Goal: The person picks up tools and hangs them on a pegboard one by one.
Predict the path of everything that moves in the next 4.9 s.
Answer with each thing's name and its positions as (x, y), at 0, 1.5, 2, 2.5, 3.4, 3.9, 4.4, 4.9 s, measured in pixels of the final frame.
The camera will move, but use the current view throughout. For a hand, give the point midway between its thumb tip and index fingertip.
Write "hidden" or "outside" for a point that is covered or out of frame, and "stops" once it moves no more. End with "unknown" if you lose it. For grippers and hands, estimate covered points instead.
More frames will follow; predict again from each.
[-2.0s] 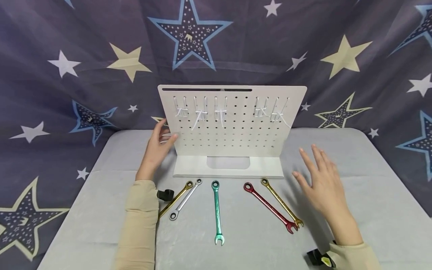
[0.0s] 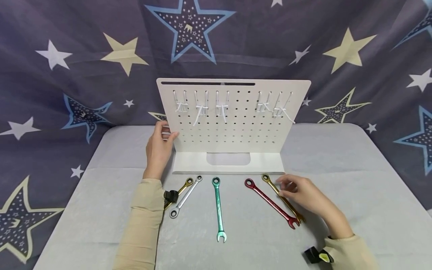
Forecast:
gold wrench: (283, 199) (281, 198) (283, 188) (285, 176) (291, 163) (293, 152) (292, 149) (290, 145)
right hand: (272, 187) (273, 196) (274, 189) (279, 174) (285, 164) (286, 154) unknown

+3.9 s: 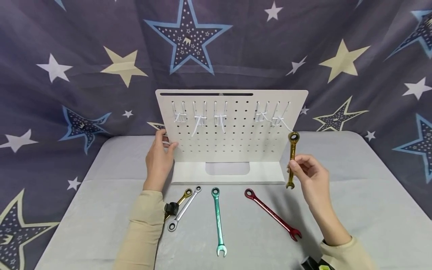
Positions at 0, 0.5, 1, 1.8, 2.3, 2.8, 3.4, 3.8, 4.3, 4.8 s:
gold wrench: (292, 160) (291, 156) (290, 153) (283, 145) (282, 140) (281, 139) (277, 138) (276, 137) stops

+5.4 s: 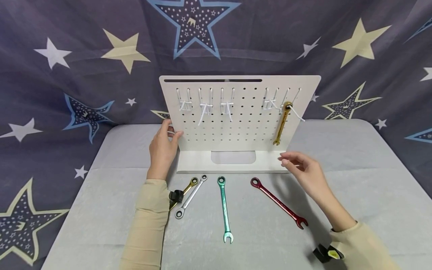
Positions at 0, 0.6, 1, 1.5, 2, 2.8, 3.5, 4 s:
red wrench: (279, 202) (279, 202) (279, 202) (279, 202) (278, 202) (275, 205) (277, 199) (281, 188)
right hand: (276, 158) (271, 180) (270, 192) (268, 198) (270, 201) (271, 205) (271, 198) (274, 188)

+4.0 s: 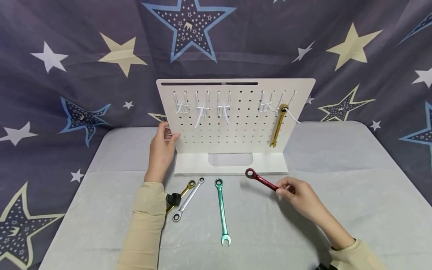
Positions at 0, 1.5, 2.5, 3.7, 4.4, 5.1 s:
red wrench: (277, 189) (275, 157) (279, 136) (268, 131) (263, 129) (263, 125)
right hand: (271, 190) (271, 161) (274, 142) (262, 137) (258, 133) (260, 133)

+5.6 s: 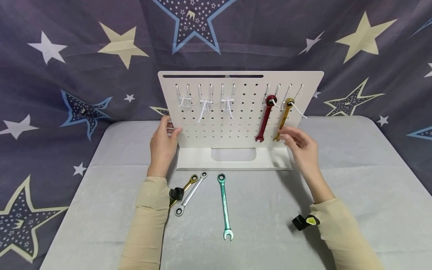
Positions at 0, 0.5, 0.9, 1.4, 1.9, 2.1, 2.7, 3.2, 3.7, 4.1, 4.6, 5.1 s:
left hand: (174, 124) (175, 124) (174, 124) (173, 124) (171, 124) (172, 125) (172, 139) (195, 164) (215, 189) (220, 195) (219, 198) (217, 195)
right hand: (279, 132) (295, 128) (300, 121) (295, 116) (292, 118) stops

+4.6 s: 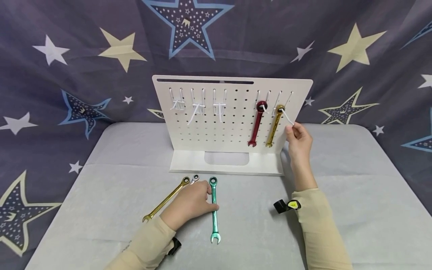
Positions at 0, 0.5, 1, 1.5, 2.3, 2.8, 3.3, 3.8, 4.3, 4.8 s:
green wrench: (214, 209) (210, 203) (211, 201) (208, 197) (214, 182) (217, 169) (216, 156) (217, 149) (219, 142) (221, 135)
left hand: (210, 201) (208, 197) (208, 197) (207, 195) (214, 180) (217, 163) (216, 151) (215, 144) (218, 137) (219, 130)

